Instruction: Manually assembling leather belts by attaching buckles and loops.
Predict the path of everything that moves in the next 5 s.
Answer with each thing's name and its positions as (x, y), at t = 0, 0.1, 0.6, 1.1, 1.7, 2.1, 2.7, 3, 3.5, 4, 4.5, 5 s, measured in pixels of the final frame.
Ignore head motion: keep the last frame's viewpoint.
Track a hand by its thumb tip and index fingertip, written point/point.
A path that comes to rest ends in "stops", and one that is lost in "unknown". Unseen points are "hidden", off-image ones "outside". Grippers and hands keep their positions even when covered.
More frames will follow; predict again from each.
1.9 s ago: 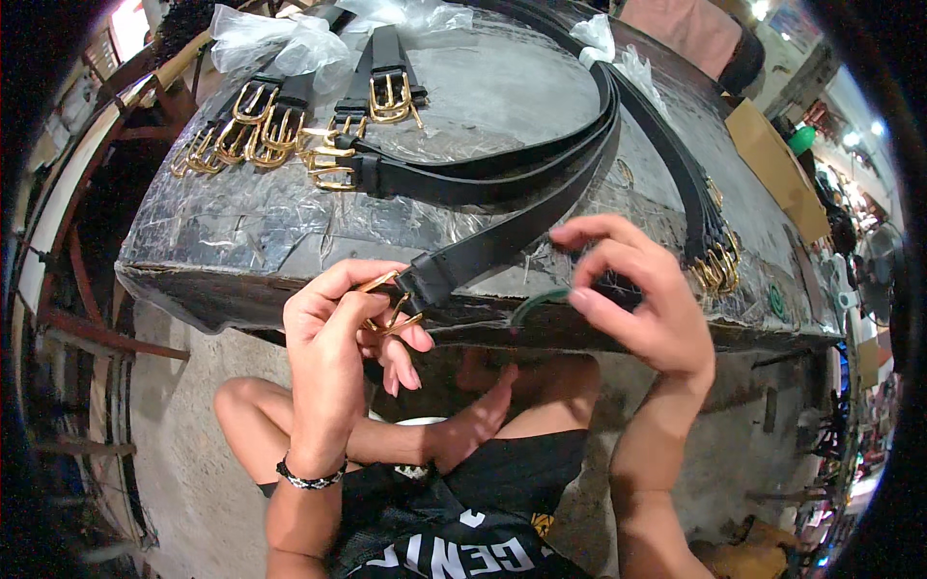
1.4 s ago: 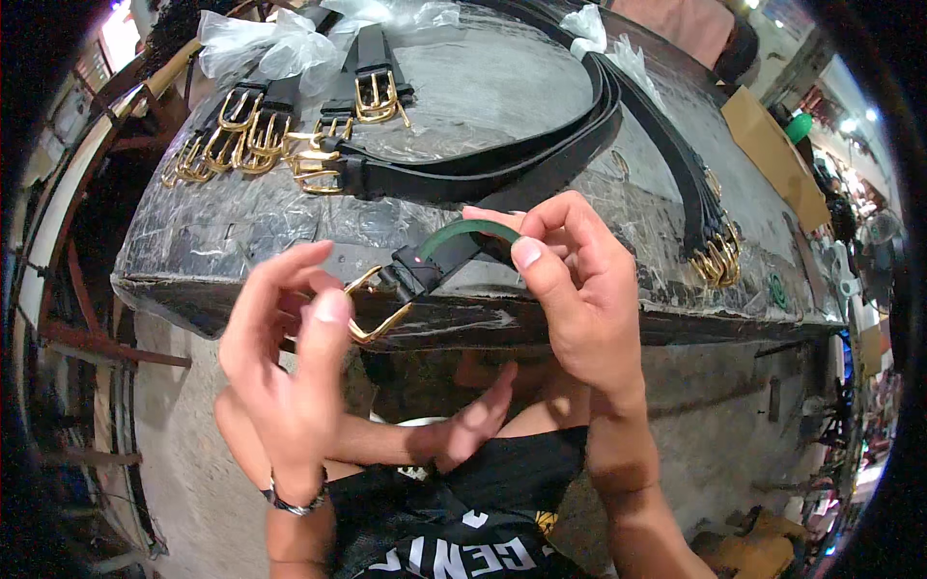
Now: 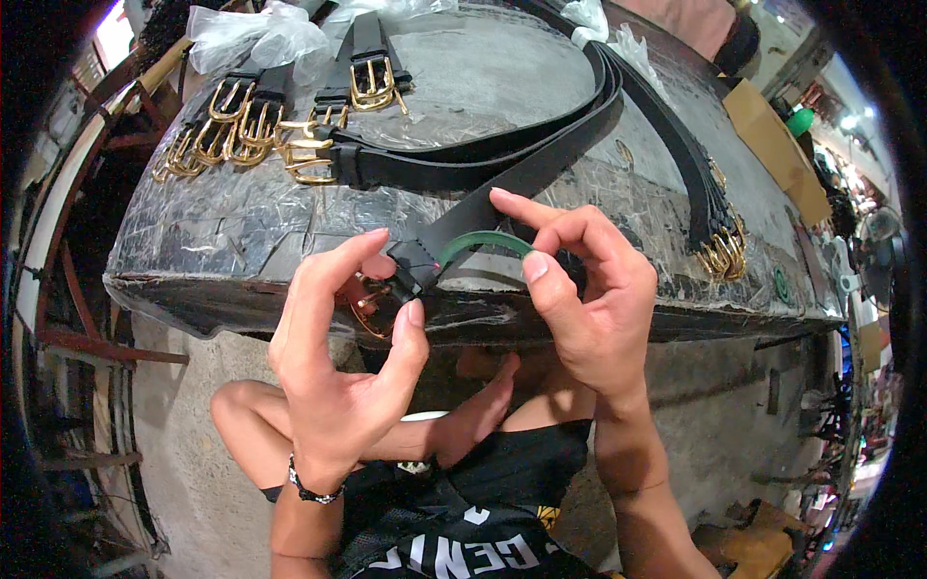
black leather belt with gold buckle: (504, 182) (504, 181) (519, 185) (512, 196) (511, 198) (509, 200) (511, 195) (519, 189) (508, 202) (507, 204) (522, 196) (472, 163)
curved green incense coil piece: (484, 237) (484, 236) (473, 228) (452, 251) (442, 254) (439, 254) (447, 239) (473, 230) (466, 272) (464, 275) (494, 230) (634, 290)
left hand: (400, 307)/(378, 234) (402, 304)/(377, 234) (405, 299)/(403, 276) (368, 290)/(368, 280) (374, 283)/(368, 271) (374, 283)/(368, 270) (395, 295)/(368, 293) (404, 301)/(403, 290) (383, 291)/(377, 289) (390, 289)/(386, 288) (402, 326)/(378, 264) (256, 187)/(244, 110)
right hand: (529, 259)/(536, 257) (530, 258)/(537, 256) (527, 256)/(531, 246) (496, 278)/(496, 257) (475, 285)/(485, 267) (474, 283)/(487, 268) (493, 263)/(497, 249) (531, 251)/(530, 247) (513, 294)/(517, 284) (511, 294)/(514, 284) (547, 255)/(544, 245) (669, 332)/(661, 320)

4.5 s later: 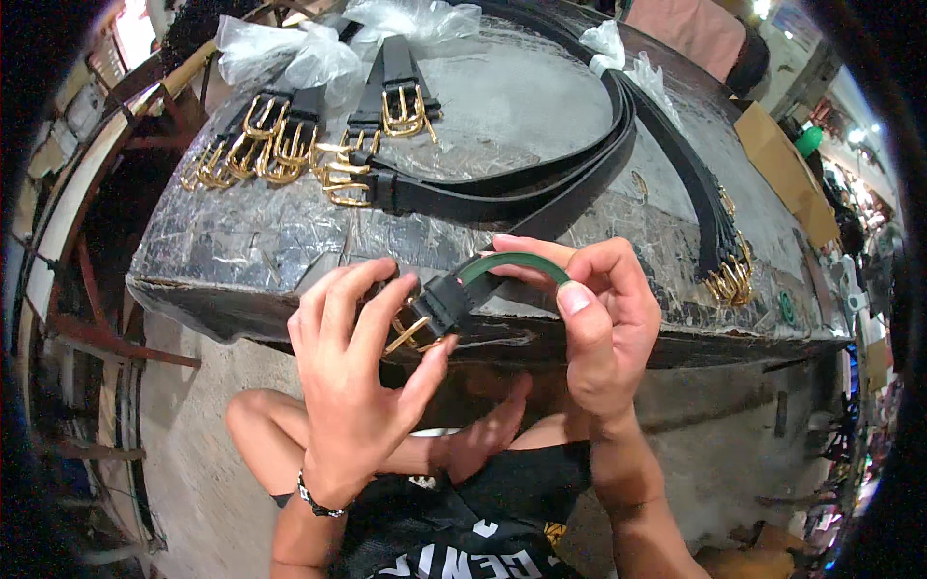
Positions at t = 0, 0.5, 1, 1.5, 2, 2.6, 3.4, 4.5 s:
black leather belt with gold buckle: (543, 226) (497, 194) (497, 194) (497, 194) (497, 194) (497, 194) (497, 194) hidden
curved green incense coil piece: (519, 259) (643, 316) (445, 452) (438, 396) (455, 394) (462, 395) (437, 347) hidden
left hand: (427, 344)/(409, 286) (292, 204)/(285, 130) (447, 479)/(469, 459) (416, 417)/(423, 413) (432, 410)/(436, 407) (440, 409)/(442, 403) (444, 375)/(441, 374) (440, 358)/(434, 358)
right hand: (565, 283)/(563, 274) (675, 355)/(668, 344) (463, 457)/(445, 470) (641, 449)/(656, 439) (586, 446)/(608, 434) (581, 533)/(572, 534) (611, 499)/(606, 498) (530, 474)/(529, 461)

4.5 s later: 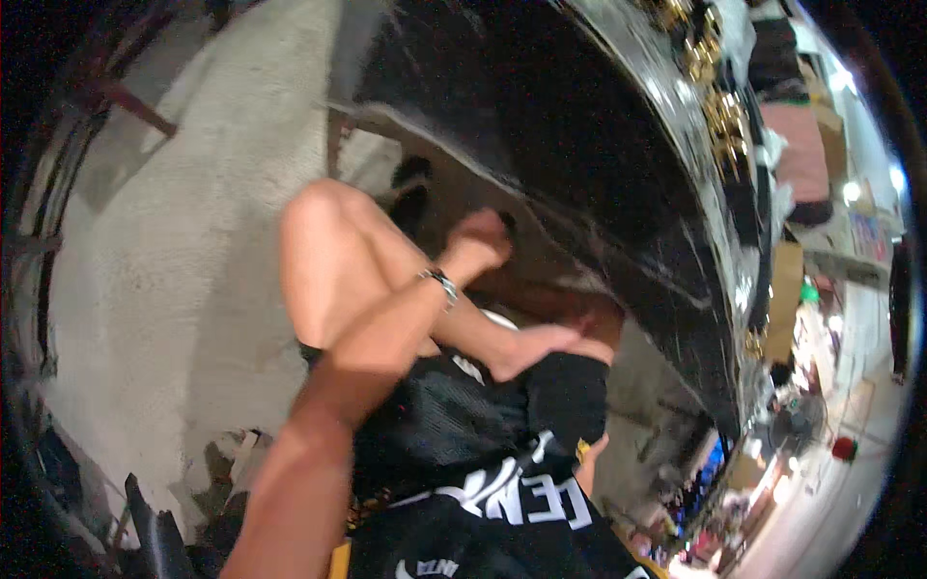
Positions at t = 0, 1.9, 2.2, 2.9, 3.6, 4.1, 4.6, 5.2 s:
orange lighter: hidden (637, 405) hidden hidden (569, 161) (558, 163) (553, 169) (582, 157)
left hand: (503, 244)/(489, 239) (529, 213)/(527, 203) (452, 160)/(450, 144) (537, 138)/(538, 132) (535, 128)/(538, 122) (537, 130)/(531, 118) (526, 143)/(521, 130) (536, 135)/(536, 122)
right hand: (522, 387)/(521, 374) (627, 417)/(626, 420) (494, 241)/(493, 240) (549, 168)/(550, 163) (542, 162)/(551, 160) (519, 164)/(527, 161) (536, 160)/(536, 156) (554, 154)/(553, 152)

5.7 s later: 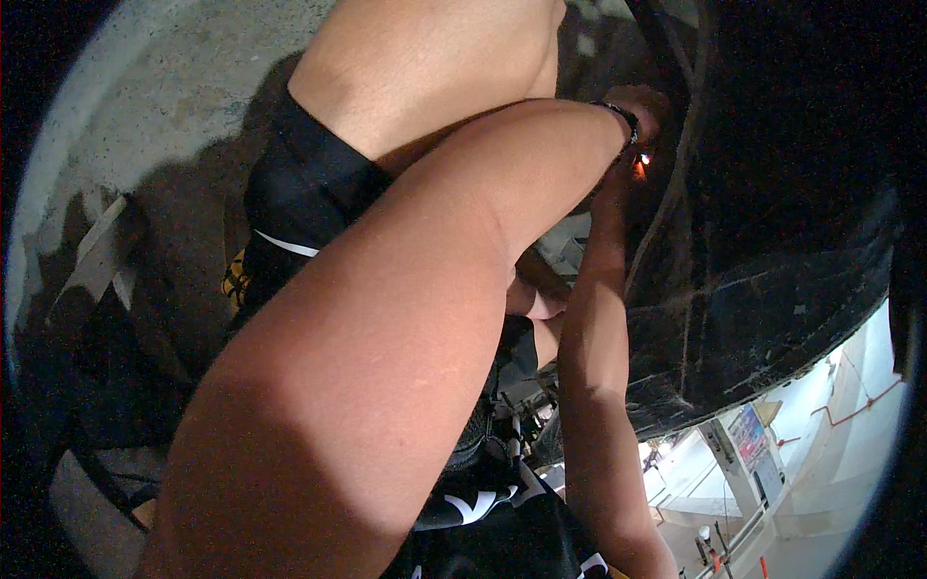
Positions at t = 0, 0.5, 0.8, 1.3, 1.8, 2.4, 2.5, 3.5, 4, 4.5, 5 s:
orange lighter: (639, 171) hidden hidden hidden hidden (662, 176) (665, 175) hidden hidden (654, 171) (645, 164)
left hand: (646, 129)/(653, 118) (638, 142)/(645, 115) (657, 147)/(658, 134) (679, 139)/(669, 132) (666, 128)/(663, 122) (688, 141)/(678, 129) (684, 136)/(675, 123) (679, 119)/(667, 110) (676, 116)/(666, 106) (685, 140)/(675, 126) (681, 134)/(670, 125)
right hand: (615, 146)/(616, 145) (547, 177)/(551, 171) (542, 181)/(548, 172) (584, 372)/(588, 346) (583, 172)/(581, 158) (648, 148)/(642, 137) (647, 142)/(642, 131) (660, 134)/(646, 130) (641, 134)/(633, 131) (658, 145)/(651, 140) (649, 140)/(636, 145)

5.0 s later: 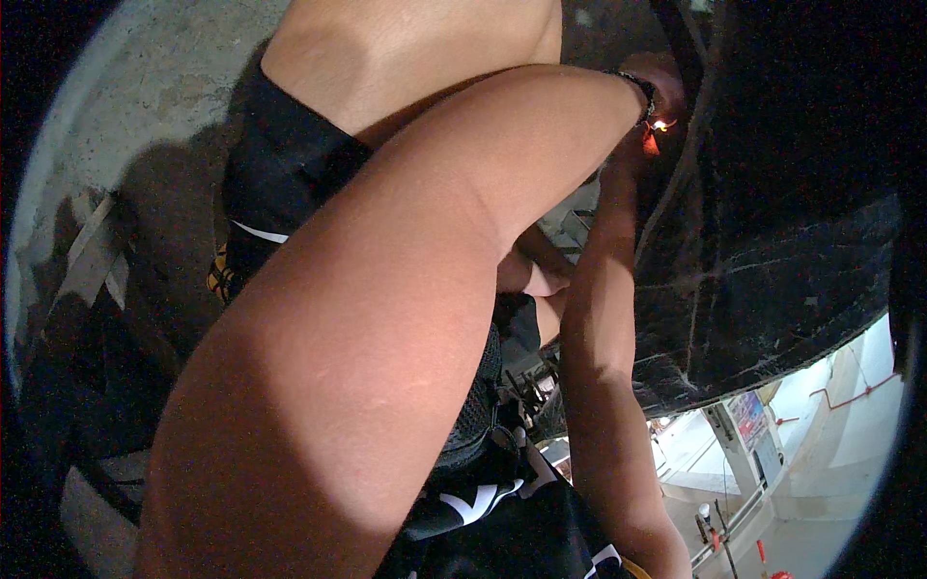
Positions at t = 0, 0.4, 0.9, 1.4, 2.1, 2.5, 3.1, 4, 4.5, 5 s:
orange lighter: (650, 143) hidden hidden hidden (648, 153) (660, 166) (662, 166) (665, 166) (654, 160) (653, 154)
left hand: (687, 115)/(676, 105) (683, 114)/(675, 104) (693, 128)/(687, 115) (680, 103)/(679, 91) (680, 105)/(676, 99) (690, 122)/(686, 116) (641, 86)/(638, 81) (680, 113)/(679, 109) (676, 113)/(675, 107) (671, 105)/(668, 99)
right hand: (655, 120)/(641, 123) (665, 114)/(649, 119) (670, 104)/(656, 108) (647, 95)/(636, 102) (642, 104)/(634, 111) (651, 121)/(644, 127) (602, 105)/(598, 111) (644, 129)/(640, 134) (642, 125)/(636, 140) (647, 127)/(638, 129)

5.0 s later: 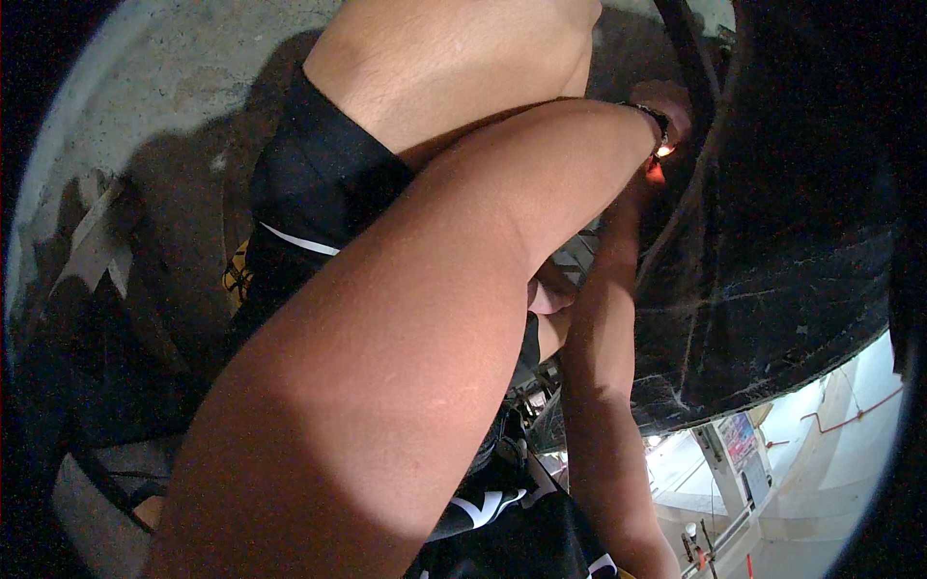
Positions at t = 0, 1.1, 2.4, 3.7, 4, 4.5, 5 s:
curved green incense coil piece: hidden hidden hidden (623, 282) (620, 259) (614, 146) (631, 347)
orange lighter: (655, 172) (666, 188) (587, 313) hidden (623, 451) (629, 435) (629, 435)
left hand: (675, 123)/(672, 118) (701, 137)/(692, 132) (674, 176)/(668, 164) (565, 412)/(522, 407) (597, 328)/(535, 355) (620, 131)/(620, 134) (620, 336)/(608, 337)
right hand: (650, 145)/(640, 147) (661, 158)/(659, 151) (571, 294)/(572, 294) (485, 394)/(484, 384) (615, 443)/(623, 442) (602, 445)/(611, 442) (605, 377)/(627, 354)

